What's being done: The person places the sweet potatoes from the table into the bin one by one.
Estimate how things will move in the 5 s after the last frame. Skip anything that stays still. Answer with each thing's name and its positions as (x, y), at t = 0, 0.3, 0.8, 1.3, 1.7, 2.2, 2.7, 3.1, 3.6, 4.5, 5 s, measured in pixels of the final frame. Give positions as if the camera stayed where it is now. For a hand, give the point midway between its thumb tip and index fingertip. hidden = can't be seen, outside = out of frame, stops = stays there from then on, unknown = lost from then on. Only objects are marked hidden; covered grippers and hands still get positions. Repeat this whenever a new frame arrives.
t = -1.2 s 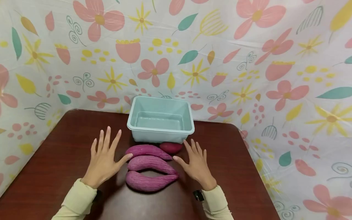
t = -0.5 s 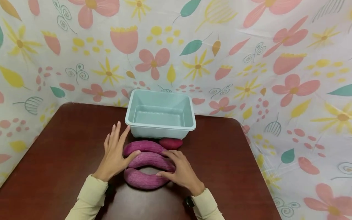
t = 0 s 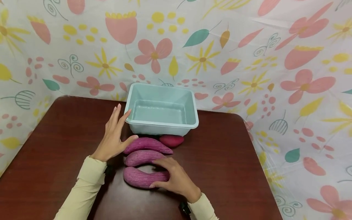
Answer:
thick light purple sweet potato: (146, 180) (146, 180) (146, 181) (147, 182) (150, 180) (151, 173) (155, 167) (156, 158) (159, 148) (160, 134) (160, 128)
left hand: (139, 124) (143, 119) (148, 123) (145, 124) (144, 126) (148, 122) (148, 121) stops
right hand: (157, 174) (153, 179) (152, 184) (153, 185) (156, 182) (159, 176) (162, 169) (165, 161) (168, 152) (169, 137) (168, 132)

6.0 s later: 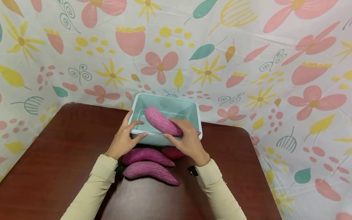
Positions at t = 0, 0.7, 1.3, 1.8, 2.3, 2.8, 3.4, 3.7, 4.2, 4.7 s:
thick light purple sweet potato: (164, 125) (163, 120) (152, 128) stops
right hand: (172, 128) (169, 123) (170, 131) (164, 149) (159, 161) (156, 166) (156, 167) (157, 169) (158, 169) (161, 167)

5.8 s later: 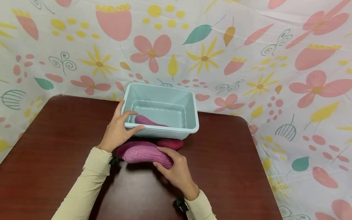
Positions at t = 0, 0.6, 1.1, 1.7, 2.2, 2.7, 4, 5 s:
curved light purple sweet potato: (150, 153) (151, 150) (153, 145) (156, 136) (160, 123) (162, 110) (164, 113) (162, 118)
right hand: (161, 156) (164, 152) (166, 147) (170, 139) (174, 126) (175, 114) (176, 106) (172, 129)

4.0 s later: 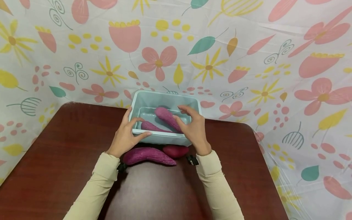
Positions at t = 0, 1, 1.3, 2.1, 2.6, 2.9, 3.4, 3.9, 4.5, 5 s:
curved light purple sweet potato: (169, 119) (168, 127) stops
long dark purple sweet potato: (149, 155) (149, 155) (149, 155) (149, 155) (148, 153) (147, 152) (154, 156) (163, 152) (164, 135) (165, 123)
left hand: (153, 128) (153, 128) (153, 127) (152, 127) (153, 127) (153, 127) (153, 128) (153, 129) (146, 129) (152, 128)
right hand: (181, 112) (177, 135) (173, 140) (161, 149) (154, 153) (156, 154) (166, 157) (177, 155) (179, 139) (180, 127)

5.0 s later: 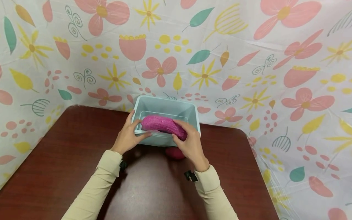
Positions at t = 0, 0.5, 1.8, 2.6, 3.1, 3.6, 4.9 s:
small red sweet potato: (175, 153) (175, 153) (178, 153) (176, 155) (174, 155) (171, 149) (180, 108)
right hand: (178, 128) (178, 121) (180, 152) (178, 155) (176, 155) (174, 149) (183, 108)

